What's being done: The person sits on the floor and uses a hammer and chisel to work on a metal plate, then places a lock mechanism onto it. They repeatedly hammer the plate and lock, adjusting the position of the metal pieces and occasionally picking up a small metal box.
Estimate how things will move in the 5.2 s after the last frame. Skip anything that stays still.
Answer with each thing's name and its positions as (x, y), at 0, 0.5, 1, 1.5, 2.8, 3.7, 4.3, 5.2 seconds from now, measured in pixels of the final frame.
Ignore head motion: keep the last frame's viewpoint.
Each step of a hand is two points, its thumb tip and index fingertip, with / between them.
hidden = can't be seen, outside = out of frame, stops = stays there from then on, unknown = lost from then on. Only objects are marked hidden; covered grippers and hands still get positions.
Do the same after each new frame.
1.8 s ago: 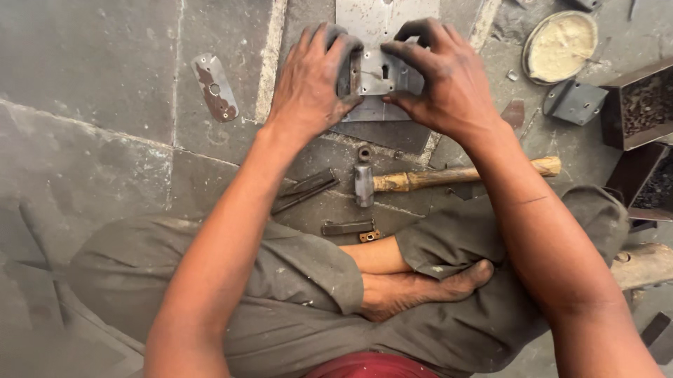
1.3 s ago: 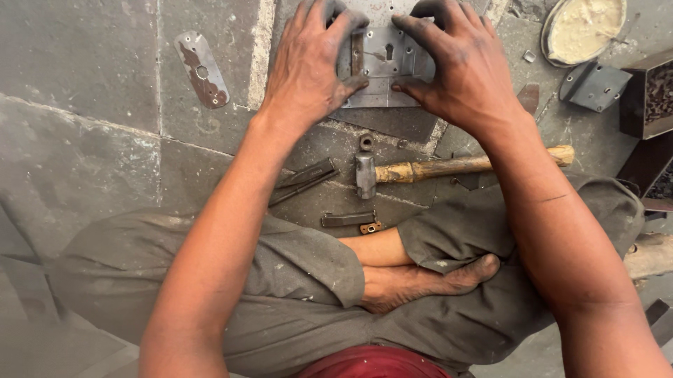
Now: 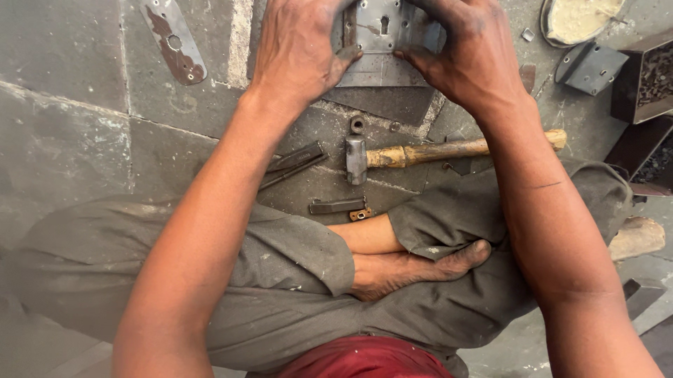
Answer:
small square keyhole lock plate: (376, 25) (380, 22) (387, 16) (380, 20) (377, 19) (387, 15) (390, 2) (393, 17)
wooden-handled hammer: (444, 151) (444, 151) (454, 149) (527, 37) outside (528, 65) (499, 73) outside
right hand: (409, 51)/(412, 3) (413, 48)/(423, 7) (451, 174)/(462, 131) (521, 86)/(554, 36) (647, 3)/(643, 17) (534, 101)/(549, 91) (496, 106)/(525, 90) (573, 65)/(599, 50)

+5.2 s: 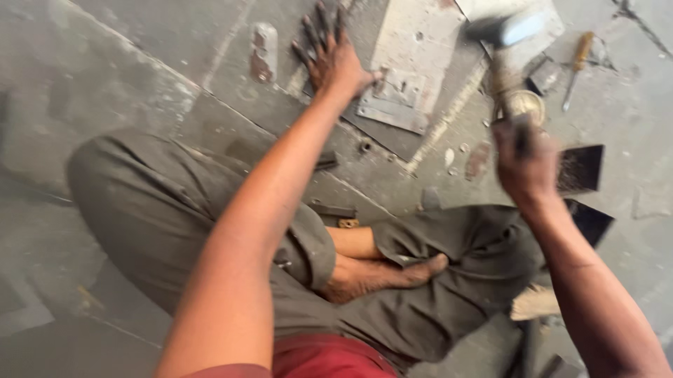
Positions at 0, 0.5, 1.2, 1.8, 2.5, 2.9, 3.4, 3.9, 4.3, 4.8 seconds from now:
large rectangular steel plate: (413, 53) (413, 53) (413, 53) (413, 53) (424, 43) (372, 19) (381, 45) stops
small square keyhole lock plate: (400, 87) (399, 85) (396, 84) (396, 88) (390, 72) hidden hidden hidden hidden hidden
wooden-handled hammer: (512, 94) (457, 121) (550, 84) (438, 115) (473, 82) (516, 71) (508, 60) (550, 81) (495, 80) (417, 96)
left hand: (382, 77)/(334, 3) (383, 79)/(335, 6) (381, 86)/(331, 8) (381, 88)/(333, 11) (390, 88)/(350, 56) (347, 44)/(355, 37) (365, 106)/(321, 21) (370, 101)/(323, 17) stops
right hand: (499, 134)/(512, 130) (464, 145)/(480, 144) (517, 120)/(525, 121) (443, 130)/(462, 126) (476, 110)/(492, 115) (504, 105)/(521, 107) (482, 113)/(530, 76) (450, 113)/(461, 91) (463, 122)/(478, 86) (408, 130)/(417, 96)

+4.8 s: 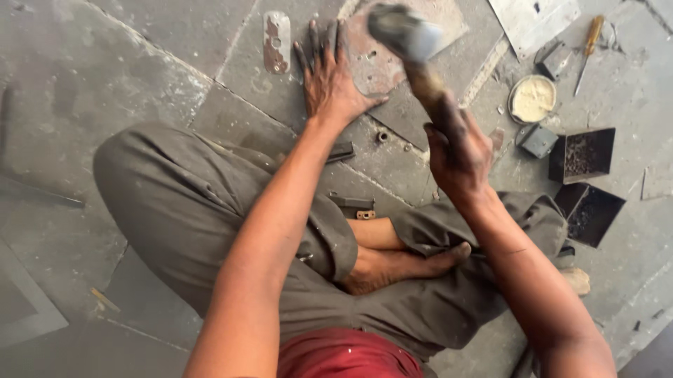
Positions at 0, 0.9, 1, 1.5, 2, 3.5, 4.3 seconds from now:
large rectangular steel plate: (397, 44) (403, 21) (406, 25) (406, 25) (406, 25) (374, 101) (410, 129)
small square keyhole lock plate: hidden (382, 54) (383, 50) (386, 63) (380, 60) (345, 142) (379, 172)
wooden-handled hammer: (433, 94) (504, 76) (525, 62) (461, 82) (461, 138) (460, 181) (460, 181)
left hand: (386, 104)/(337, 23) (360, 52)/(338, 60) (362, 48)/(326, 32) (372, 64)/outside (364, 61)/(320, 6) (327, 79)/(322, 67) (396, 109)/(380, 89)
right hand: (426, 129)/(437, 94) (482, 104)/(522, 65) (492, 98)/(535, 59) (448, 103)/(458, 67) (447, 151)/(445, 123) (547, 225)/(558, 218) (419, 130)/(396, 127)

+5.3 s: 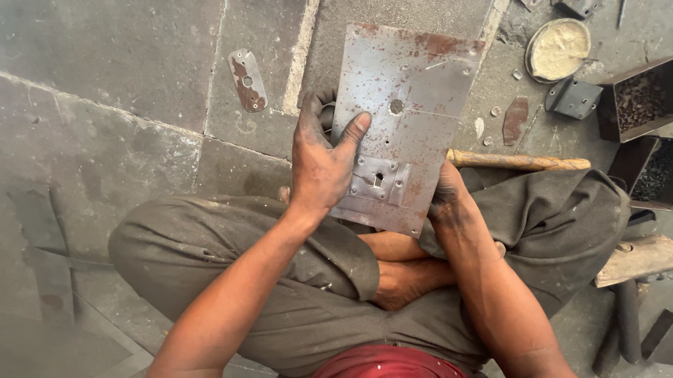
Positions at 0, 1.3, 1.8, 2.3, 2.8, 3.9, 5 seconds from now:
large rectangular steel plate: (395, 128) (392, 130) (400, 153) (402, 155) (400, 152) (377, 11) (375, 30)
small square keyhole lock plate: (379, 180) (379, 183) (377, 200) (381, 204) (381, 200) (374, 53) (373, 71)
rusty oblong plate with holes: (247, 81) (247, 81) (247, 81) (247, 81) (247, 81) (247, 81) (296, 5)
left hand: (369, 118)/(341, 96) (389, 145)/(333, 81) (393, 172)/(382, 92) (394, 174)/(384, 92) (391, 170)/(378, 90) (376, 19)/outside (306, 17)/(276, 12)
right hand: (416, 143)/(396, 141) (418, 136)/(404, 126) (430, 126)/(417, 121) (431, 116)/(414, 114) (439, 119)/(418, 117) outside (403, 63)/(420, 20)

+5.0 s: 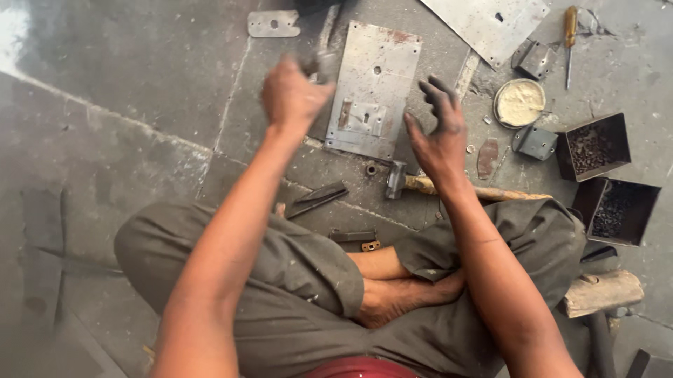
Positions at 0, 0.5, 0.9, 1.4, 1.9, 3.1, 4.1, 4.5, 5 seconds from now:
wooden-handled hammer: (478, 192) (478, 192) (478, 192) (478, 192) (478, 192) (485, 194) (471, 185) (503, 175) (517, 109)
rusty oblong plate with holes: (322, 67) (397, 50) (397, 53) (395, 47) (398, 64) (393, 76) (388, 74) stops
left hand: (326, 77)/(302, 72) (396, 83)/(369, 59) (395, 84)/(369, 61) (388, 65)/(364, 55) (393, 82)/(369, 64) (387, 71)/(361, 50) (389, 53)/(347, 29) (395, 69)/(340, 19) (401, 79)/(345, 18)
right hand: (405, 117)/(420, 85) (401, 126)/(412, 90) (400, 126)/(412, 91) (402, 125)/(412, 93) (401, 127)/(411, 94) (466, 207)/(469, 178) (450, 174)/(458, 159) (481, 176)/(493, 153) (554, 87)/(567, 72)

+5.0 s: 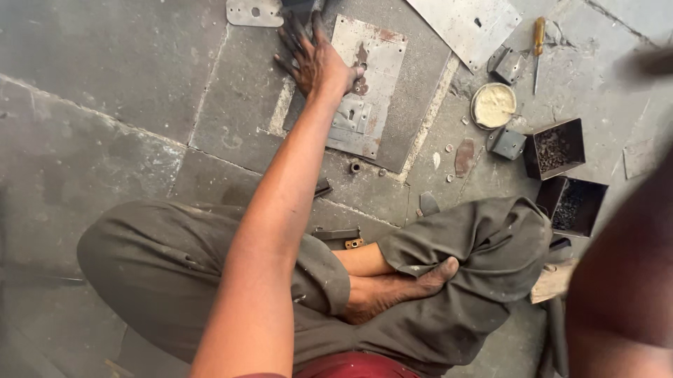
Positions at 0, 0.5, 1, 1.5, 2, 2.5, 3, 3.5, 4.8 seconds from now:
wooden-handled hammer: (494, 91) (524, 5) (415, 76) (420, 79) (468, 64) (407, 126) (462, 130) (584, 139) (464, 97)
rusty oblong plate with holes: (361, 68) (347, 67) (357, 59) (361, 65) (359, 65) (357, 56) (356, 63) (357, 62) (350, 57)
left hand: (363, 76)/(308, 12) (353, 70)/(299, 14) (359, 62)/(306, 3) (362, 70)/(305, 5) (360, 72)/(305, 5) (349, 63)/outside (360, 53)/(283, 3) (359, 55)/(284, 6) (336, 95)/(308, 73)
right hand: (511, 78)/(518, 67) (460, 89)/(475, 81) (420, 108)/(437, 104) (424, 97)/(440, 102) (473, 103)/(487, 97) (423, 153)/(440, 152) (445, 155)/(462, 151) (556, 140)/(522, 134) (450, 121)/(463, 128)

